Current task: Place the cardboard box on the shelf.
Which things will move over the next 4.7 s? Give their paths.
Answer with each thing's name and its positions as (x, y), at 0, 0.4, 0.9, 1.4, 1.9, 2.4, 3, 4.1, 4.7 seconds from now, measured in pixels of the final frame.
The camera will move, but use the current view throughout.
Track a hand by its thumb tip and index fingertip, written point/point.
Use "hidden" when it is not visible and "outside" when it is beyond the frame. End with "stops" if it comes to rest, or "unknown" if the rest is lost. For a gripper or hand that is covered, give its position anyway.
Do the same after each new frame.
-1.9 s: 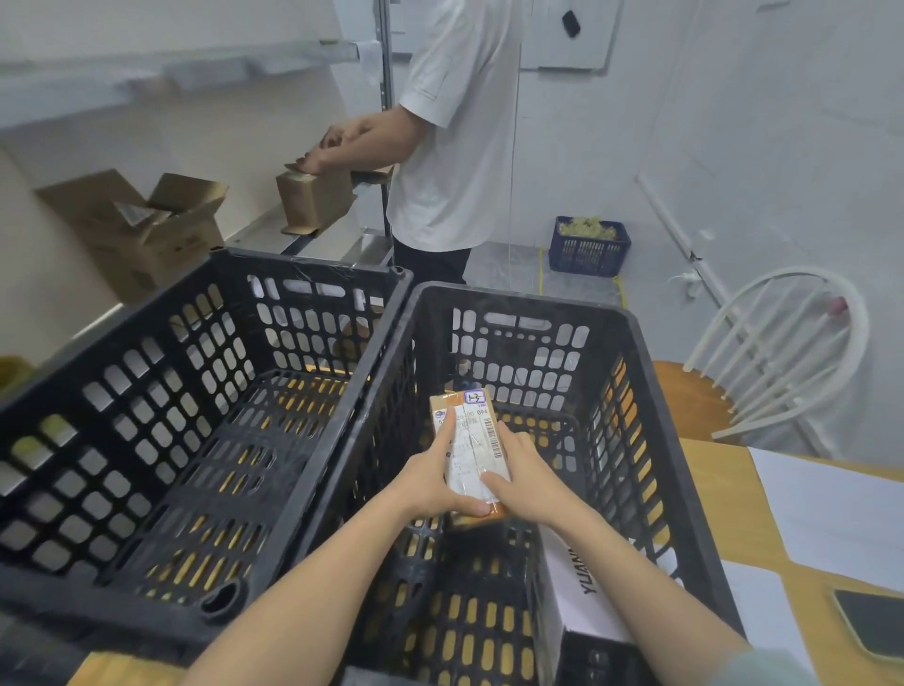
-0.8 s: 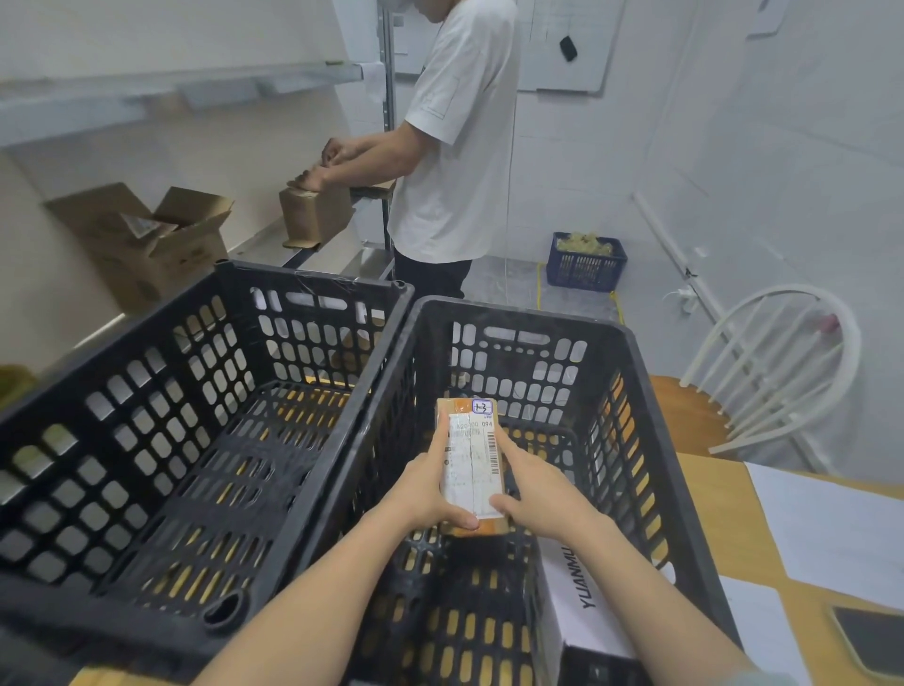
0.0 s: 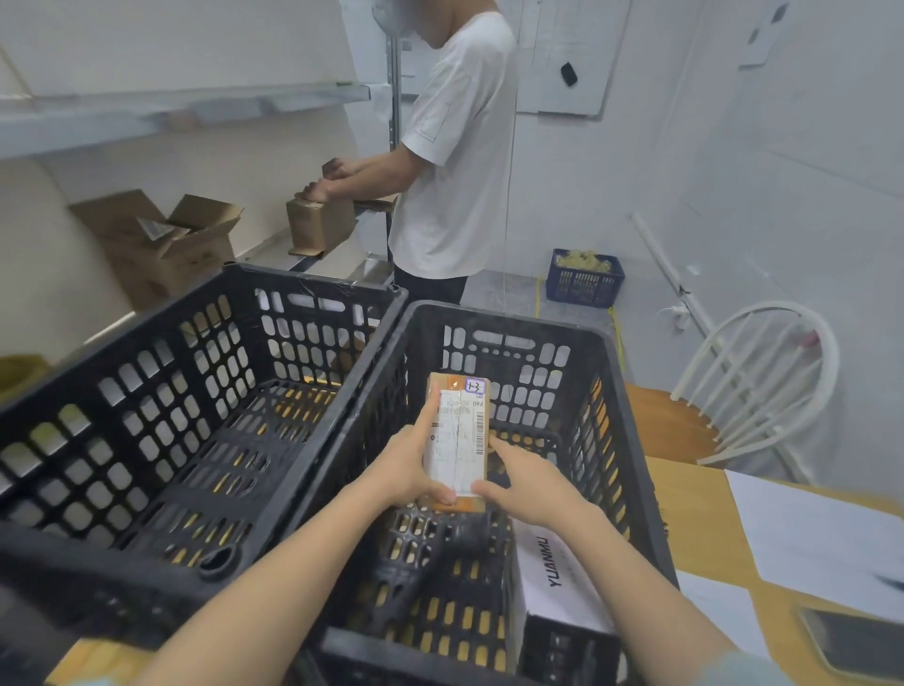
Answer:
slim brown box with white label: (456, 441) (447, 388) outside hidden hidden hidden hidden hidden hidden
left hand: (456, 496)/(436, 381) (452, 449)/(416, 311) (136, 477)/outside unknown
right hand: (471, 482)/(480, 431) (503, 405)/(499, 370) (252, 355)/(252, 282) unknown

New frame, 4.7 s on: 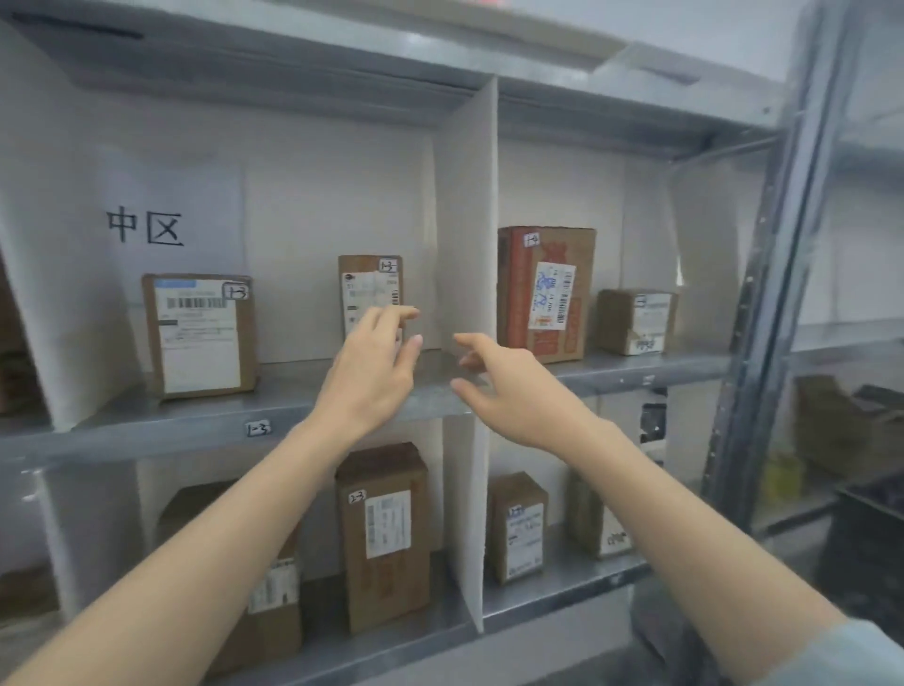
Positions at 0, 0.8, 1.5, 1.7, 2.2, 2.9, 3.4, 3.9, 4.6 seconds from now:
left hand: (416, 337)/(414, 311) outside outside outside outside outside outside outside outside
right hand: (451, 379)/(454, 329) outside outside outside outside outside outside outside outside

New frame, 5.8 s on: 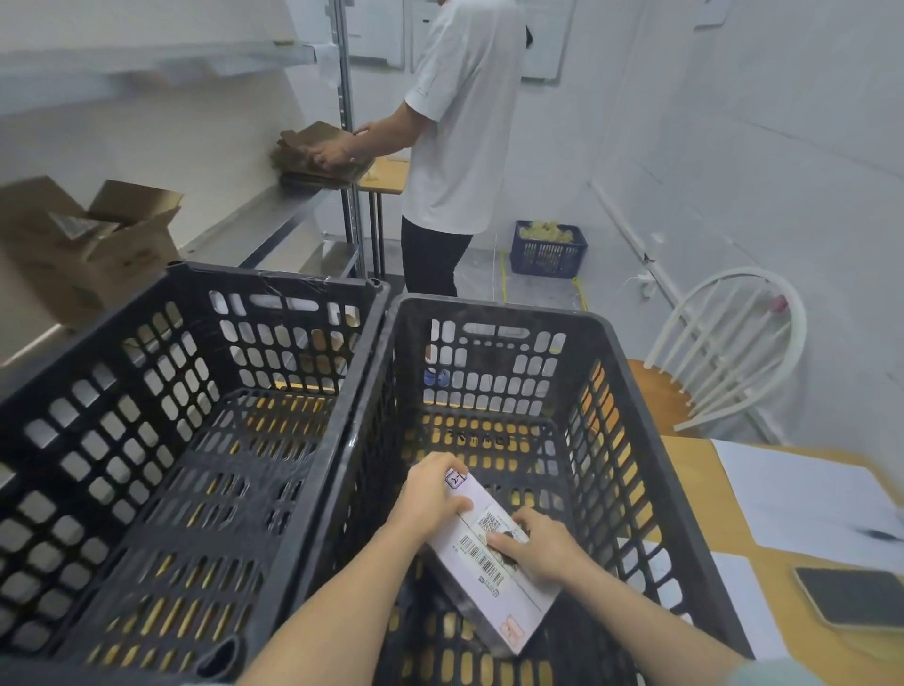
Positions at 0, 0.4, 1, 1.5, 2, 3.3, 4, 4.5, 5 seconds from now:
white YUANMU box with black ends: (487, 559) (483, 564) (470, 557) (472, 553) (484, 445) (439, 282) (426, 384) hidden hidden
left hand: (472, 496)/(467, 469) (472, 529)/(471, 479) (458, 519)/(432, 466) (474, 601)/(452, 479) (478, 494)/(475, 354) (433, 360)/(403, 71) (424, 466)/(326, 58) unknown
right hand: (485, 533)/(504, 528) (489, 543)/(498, 508) (482, 561)/(483, 504) (482, 564)/(487, 495) (527, 419)/(530, 370) (563, 315)/(563, 259) (568, 410)/(568, 275) (665, 679)/(622, 448) unknown

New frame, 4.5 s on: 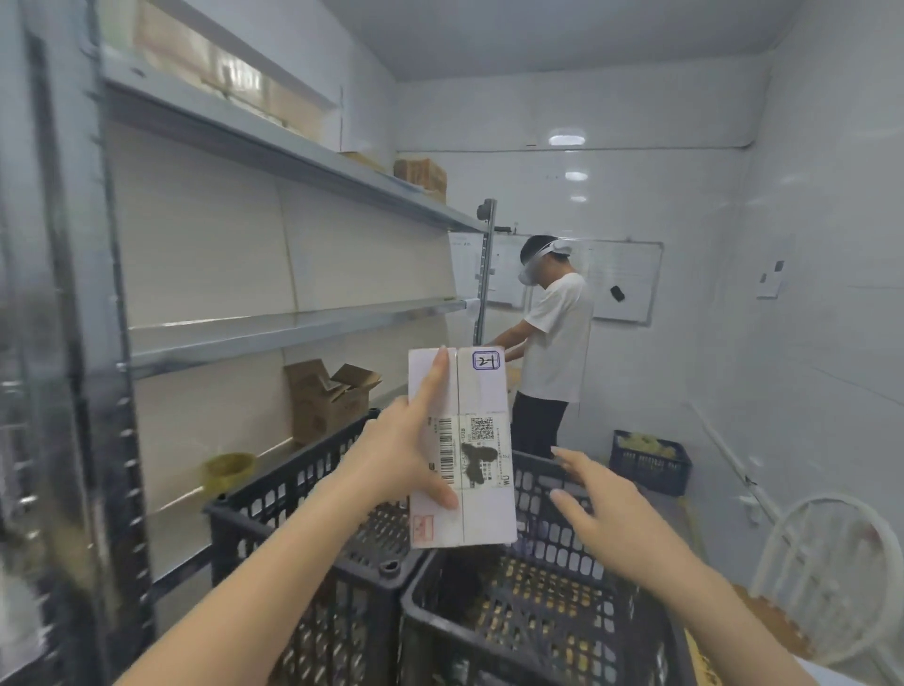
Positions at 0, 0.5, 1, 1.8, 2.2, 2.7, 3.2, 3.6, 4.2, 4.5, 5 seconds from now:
white YUANMU box with black ends: (460, 446) (21, 503) hidden hidden hidden hidden hidden hidden hidden hidden hidden
left hand: (459, 494)/(440, 342) (6, 610)/outside unknown
right hand: (547, 485)/(546, 437) (165, 520)/(173, 470) unknown

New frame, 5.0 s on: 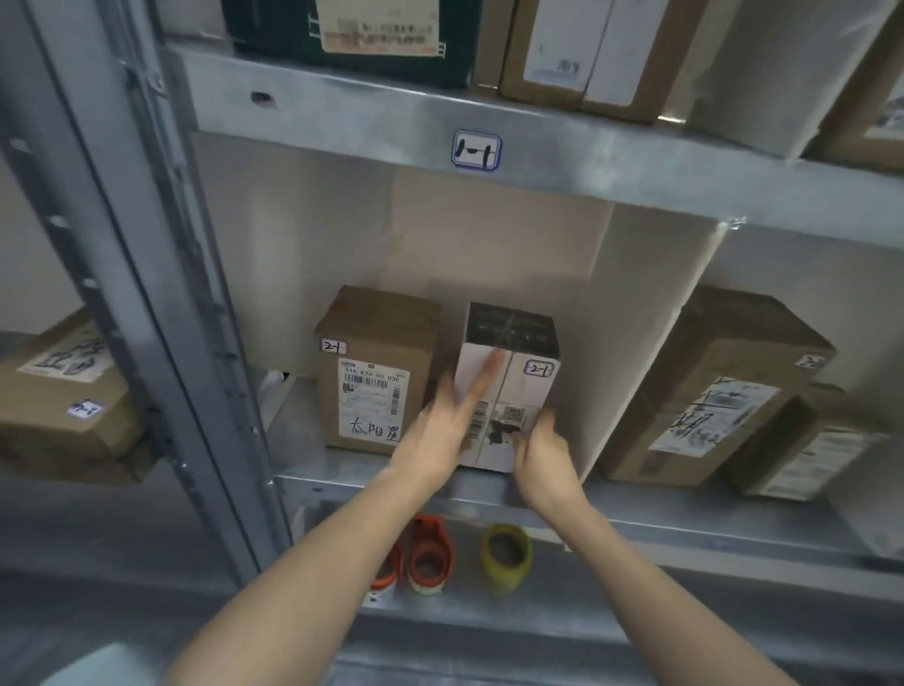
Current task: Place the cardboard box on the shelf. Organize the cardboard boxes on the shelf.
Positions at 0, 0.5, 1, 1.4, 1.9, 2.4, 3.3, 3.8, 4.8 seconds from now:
white YUANMU box with black ends: (503, 392) (504, 392) (577, 392) stops
dark green box: (353, 35) (353, 35) (353, 35) (353, 35) outside outside outside stops
small brown box marked 1-1: (596, 50) (596, 50) (596, 50) (596, 50) (596, 50) (596, 50) (593, 7) outside outside
medium brown box marked 1-2: (869, 99) (869, 99) (869, 99) (869, 99) (869, 99) (869, 99) (869, 99) (869, 99) outside
left hand: (460, 432)/(496, 352) (465, 432)/(497, 353) (454, 438)/(470, 359) (422, 125)/(438, 72) outside outside (589, 27)/outside (588, 66)/(559, 10) outside
right hand: (523, 434)/(533, 416) (527, 445)/(529, 413) (530, 472)/(539, 422) (432, 289)/(438, 241) outside outside (642, 46)/outside (655, 47)/outside outside

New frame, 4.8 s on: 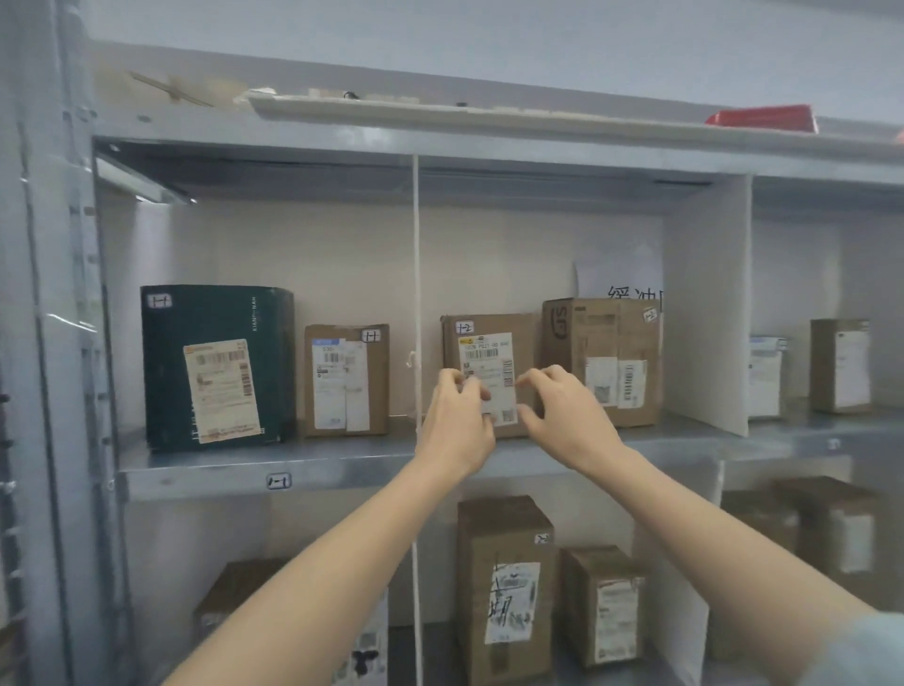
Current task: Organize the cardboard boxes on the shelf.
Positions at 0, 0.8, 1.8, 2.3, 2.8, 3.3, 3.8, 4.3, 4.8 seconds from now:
medium brown box marked 1-2: (489, 372) (471, 375) (459, 375) stops
small brown box with blue-topped label marked 1-3: (767, 378) (767, 378) (767, 378) (767, 378) (767, 378) (777, 371) (739, 373) stops
left hand: (489, 412)/(485, 392) (476, 435)/(458, 413) (604, 427)/(587, 393) (597, 397)/(575, 387) (720, 408)/(711, 392) (808, 408)/(798, 389) (770, 414)/(733, 392) (806, 395)/(791, 378) (869, 398)/(864, 385)
right hand: (518, 404)/(515, 382) (519, 425)/(506, 399) (648, 415)/(634, 396) (656, 397)/(641, 387) (754, 385)/(735, 381) (825, 403)/(803, 393) (786, 408)/(761, 390) (851, 390)/(840, 391) (898, 403)/(880, 397)

